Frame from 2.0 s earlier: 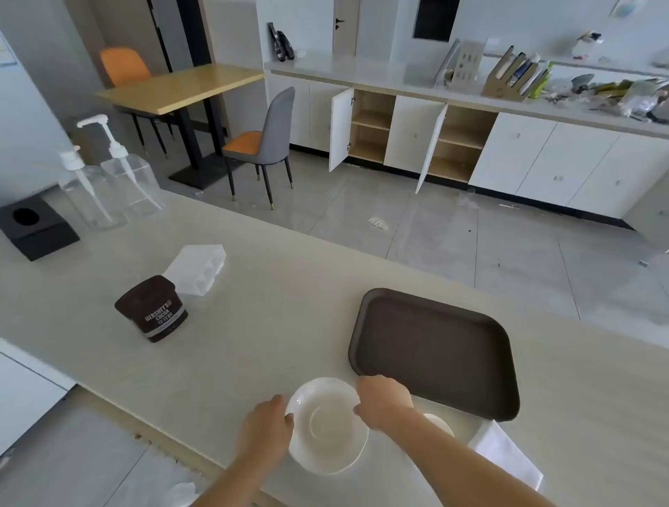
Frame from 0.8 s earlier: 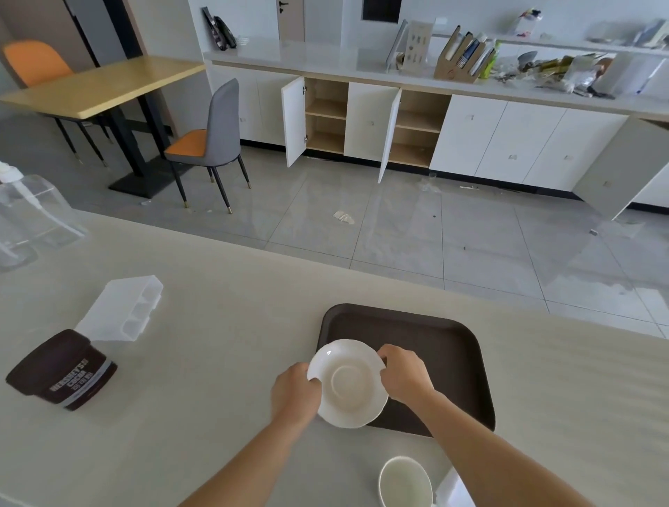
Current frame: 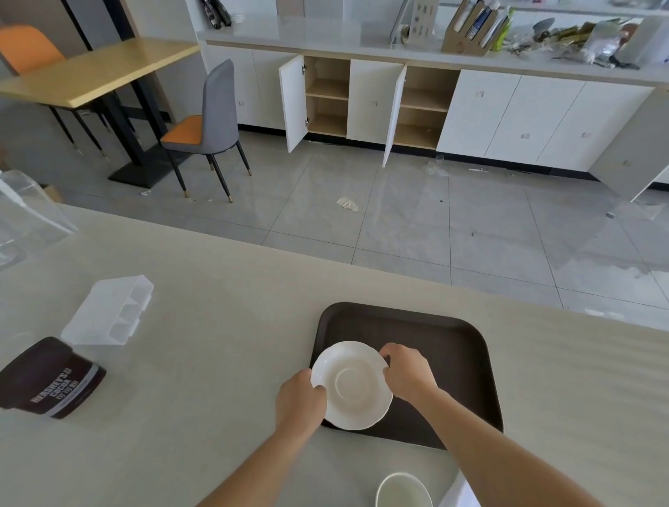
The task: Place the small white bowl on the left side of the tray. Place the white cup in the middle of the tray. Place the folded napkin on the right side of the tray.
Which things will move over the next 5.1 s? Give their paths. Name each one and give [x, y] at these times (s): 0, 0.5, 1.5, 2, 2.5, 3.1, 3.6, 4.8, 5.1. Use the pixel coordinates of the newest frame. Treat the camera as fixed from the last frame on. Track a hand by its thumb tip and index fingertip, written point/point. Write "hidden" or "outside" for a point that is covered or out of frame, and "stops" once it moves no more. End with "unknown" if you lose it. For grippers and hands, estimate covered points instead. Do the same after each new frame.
white cup with handle: [403, 495] [403, 495] outside [408, 451] [418, 394] stops
folded white napkin: [461, 498] [461, 498] [461, 498] [461, 498] [461, 498] [461, 498] [461, 498] outside outside
left hand: [312, 392]/[316, 393] [308, 404]/[305, 402] [296, 434]/[286, 404] stops
right hand: [394, 369]/[380, 362] [391, 372]/[387, 363] outside [438, 476]/[436, 473] [446, 407]/[443, 404] [443, 398]/[441, 392] [451, 404]/[455, 385] outside outside

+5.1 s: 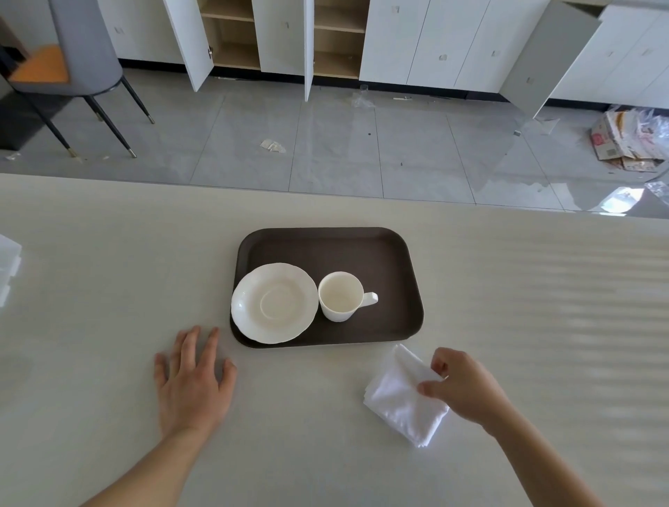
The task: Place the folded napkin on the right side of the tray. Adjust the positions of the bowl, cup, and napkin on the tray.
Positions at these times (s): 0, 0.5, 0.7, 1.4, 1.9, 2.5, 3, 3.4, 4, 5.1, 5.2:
small white bowl: [274, 303] [274, 303] [274, 303] [274, 303] [274, 303] [274, 303] [274, 303] [274, 303] [273, 269] [271, 256] [271, 256]
folded white napkin: [408, 396] [430, 290] [414, 285] [406, 292] [383, 284] stops
right hand: [421, 387]/[439, 382] [444, 294]/[450, 288] [427, 297]/[433, 293] [421, 312]/[433, 312] [403, 289]/[402, 292] [347, 255]/[345, 259] [306, 268]/[318, 272] [296, 274]/[296, 272] [303, 252]/[304, 252] [352, 243]/[343, 245] [375, 252]/[367, 257]

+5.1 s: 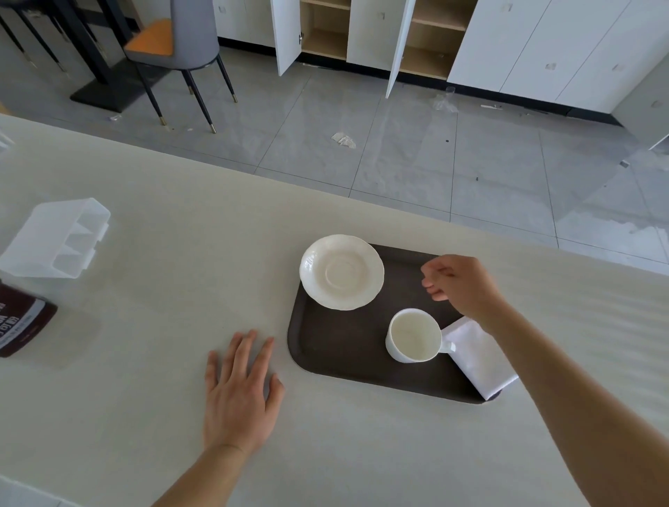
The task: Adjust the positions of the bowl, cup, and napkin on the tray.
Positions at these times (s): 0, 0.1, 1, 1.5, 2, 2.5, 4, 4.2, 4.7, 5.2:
white cup with handle: [414, 336] [414, 336] [417, 321] [423, 282] [418, 271] [415, 272] stops
folded white napkin: [482, 355] [482, 355] [482, 355] [482, 355] [482, 355] [482, 355] [482, 355] [482, 355] [510, 365] [519, 351]
left hand: [272, 377]/[267, 345] [271, 377]/[267, 346] [270, 378]/[266, 345] [269, 379]/[266, 346] [270, 378]/[266, 345] [269, 378]/[265, 345] [269, 378]/[265, 345] [268, 379]/[266, 345] [276, 381]/[266, 348] [435, 392]/[434, 367]
right hand: [434, 276]/[424, 278] [462, 294]/[453, 299] [444, 336]/[441, 342] [434, 302]/[436, 319] [408, 291]/[418, 304] [401, 291]/[413, 306] [410, 300]/[418, 309] [469, 321]/[466, 323] [518, 348]/[519, 361] [507, 344]/[516, 337]

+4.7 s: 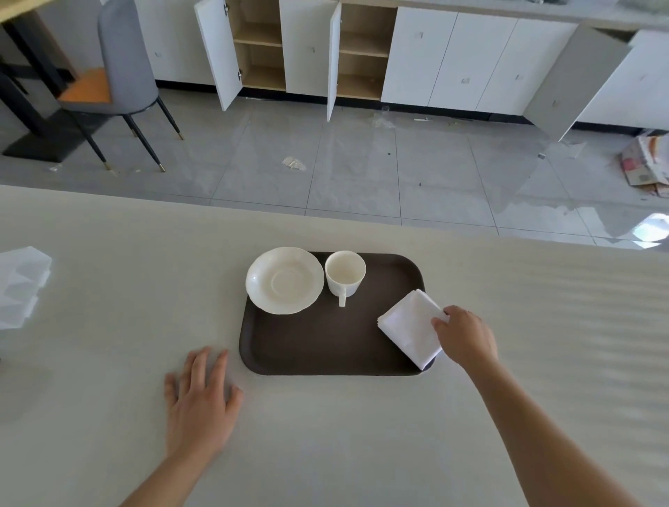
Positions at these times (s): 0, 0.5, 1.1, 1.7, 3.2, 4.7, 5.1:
folded white napkin: [415, 328] [413, 315] [406, 306] [400, 303] [394, 277] [383, 279] [383, 279]
left hand: [231, 389]/[221, 362] [372, 369]/[371, 348] [373, 359]/[381, 351] [375, 351]/[383, 344] [384, 332]/[380, 304] [398, 326]/[389, 289] [398, 323]/[388, 287]
right hand: [443, 321]/[446, 332] [432, 318]/[439, 311] [422, 334]/[424, 321] [414, 340]/[420, 312] [414, 312]/[414, 299] [399, 286]/[399, 262] [396, 283]/[400, 255]

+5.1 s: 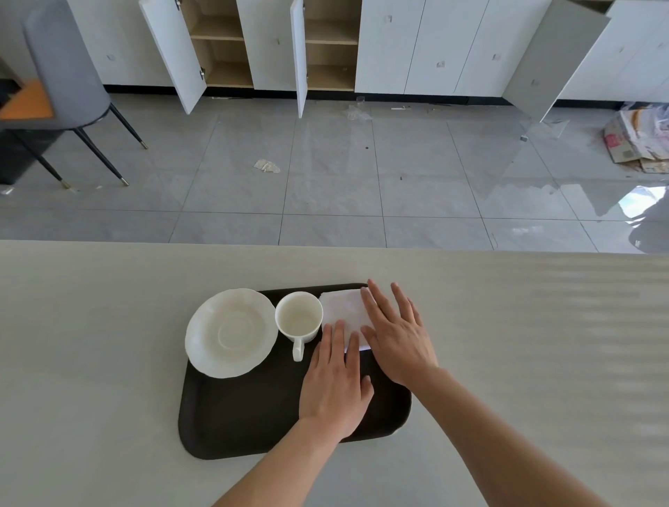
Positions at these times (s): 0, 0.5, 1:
left hand: [367, 373]/[354, 329] [367, 373]/[352, 329] [367, 397]/[351, 346]
right hand: [364, 324]/[366, 289] [363, 326]/[360, 295] [362, 338]/[367, 304]

